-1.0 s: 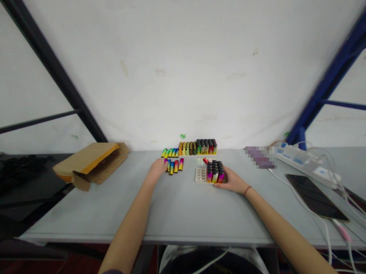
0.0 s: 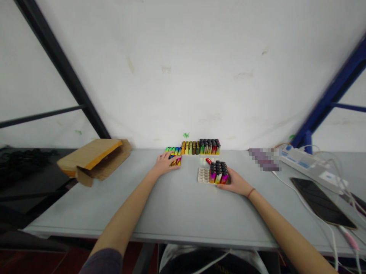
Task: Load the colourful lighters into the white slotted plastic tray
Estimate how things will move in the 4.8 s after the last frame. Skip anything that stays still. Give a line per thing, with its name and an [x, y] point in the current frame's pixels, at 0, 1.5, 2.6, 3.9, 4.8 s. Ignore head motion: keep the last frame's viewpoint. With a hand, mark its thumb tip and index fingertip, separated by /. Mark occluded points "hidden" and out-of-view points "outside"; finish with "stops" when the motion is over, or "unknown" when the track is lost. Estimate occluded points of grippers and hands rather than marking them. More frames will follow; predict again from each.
bunch of colourful lighters: [213, 172] [213, 172] [211, 171] [174, 172] [171, 176]
left hand: [179, 166]/[180, 157] [210, 160]/[209, 160] [214, 179]/[211, 171] [179, 171]/[172, 170] [179, 186]/[181, 175]

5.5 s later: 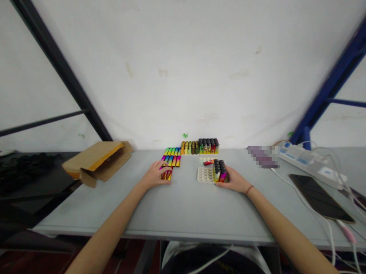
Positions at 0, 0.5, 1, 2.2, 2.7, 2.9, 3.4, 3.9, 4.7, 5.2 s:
red and gold lighter: [209, 162] [209, 162] [183, 174] [176, 175] stops
bunch of colourful lighters: [217, 170] [217, 170] [217, 170] [217, 170] [217, 170] [217, 170] [217, 170] [216, 166] [212, 165] [193, 154]
left hand: [170, 183]/[171, 171] [212, 165]/[207, 163] [180, 171]/[182, 170] [176, 180]/[178, 170] [176, 180]/[173, 166] [176, 181]/[176, 166] [195, 177]/[193, 158] [221, 179]/[218, 164] [217, 172]/[214, 160] [199, 154]/[196, 152]

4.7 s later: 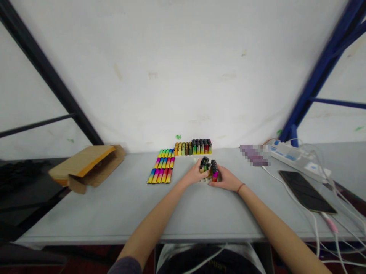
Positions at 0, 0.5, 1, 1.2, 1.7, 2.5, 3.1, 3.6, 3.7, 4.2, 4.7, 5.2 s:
bunch of colourful lighters: [205, 165] [186, 155] [171, 152] [167, 151] [167, 155] [166, 156] [168, 156] [168, 152] stops
bunch of colourful lighters: [215, 171] [215, 171] [215, 171] [215, 171] [215, 171] [215, 171] [215, 171] [215, 171] [215, 171] [213, 167] [211, 165] [190, 151]
left hand: [210, 173]/[207, 160] [192, 155]/[189, 154] unknown
right hand: [210, 184]/[210, 167] [210, 185]/[210, 167] [210, 188]/[210, 170] [211, 189]/[209, 170] [212, 191]/[210, 171] [213, 192]/[211, 172] [213, 191]/[211, 172] [211, 189]/[210, 170] [211, 188]/[211, 168] [210, 186]/[215, 161] stops

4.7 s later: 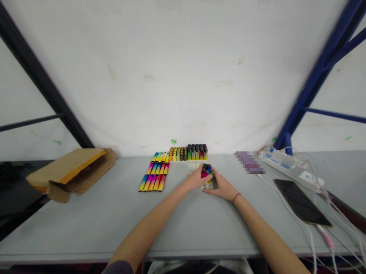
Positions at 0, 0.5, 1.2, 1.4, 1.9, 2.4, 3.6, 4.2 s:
white slotted plastic tray: [202, 186] [202, 186] [202, 186] [202, 186] [202, 186] [202, 186] [202, 186] [222, 171]
bunch of colourful lighters: [206, 172] [185, 157] [159, 162] [159, 163] [158, 166] stops
left hand: [211, 177]/[208, 171] [189, 160]/[186, 155] [162, 166]/[158, 164] [162, 165]/[155, 164] [160, 164]/[159, 161] [159, 166]/[157, 161] [168, 172]/[167, 167] [197, 154]/[199, 149]
right hand: [205, 191]/[208, 166] [206, 191]/[208, 168] [206, 190]/[207, 169] [206, 190]/[207, 169] [205, 190]/[207, 170] [205, 190]/[207, 170] [205, 190]/[207, 171] [226, 178]/[229, 171]

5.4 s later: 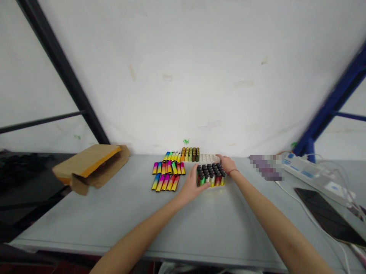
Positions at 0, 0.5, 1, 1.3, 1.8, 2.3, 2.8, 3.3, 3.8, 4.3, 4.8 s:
bunch of colourful lighters: [201, 175] [201, 175] [202, 176] [200, 177] [201, 177] [200, 175] [199, 176] [198, 174] [166, 172] [164, 171] [166, 176]
left hand: [208, 184]/[199, 164] [205, 180]/[198, 163] [205, 181]/[200, 166] [200, 180]/[199, 167] [202, 182]/[199, 164] [201, 181]/[200, 165] [198, 181]/[197, 172] [200, 177]/[197, 169] [169, 177]/[166, 173] [170, 172]/[161, 172] [168, 170]/[165, 167]

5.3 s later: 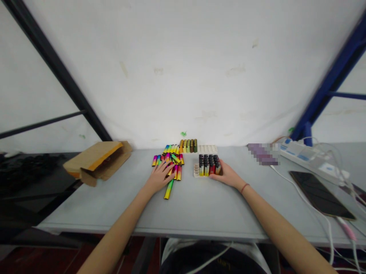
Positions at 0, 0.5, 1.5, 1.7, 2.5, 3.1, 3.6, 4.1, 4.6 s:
green and gold lighter: [169, 190] [170, 192] [166, 174] stops
bunch of colourful lighters: [201, 165] [201, 165] [201, 165] [201, 165] [199, 162] [198, 161] [166, 142] [173, 146] [174, 150]
silver and gold lighter: [201, 170] [201, 170] [201, 170] [201, 170] [191, 179] [181, 189] stops
left hand: [174, 175]/[174, 166] [169, 202]/[174, 190] [172, 177]/[170, 166] [174, 177]/[171, 164] [203, 169]/[201, 158] [202, 164]/[200, 158] [173, 143]/[172, 145] [176, 143]/[170, 145] [174, 143]/[170, 148]

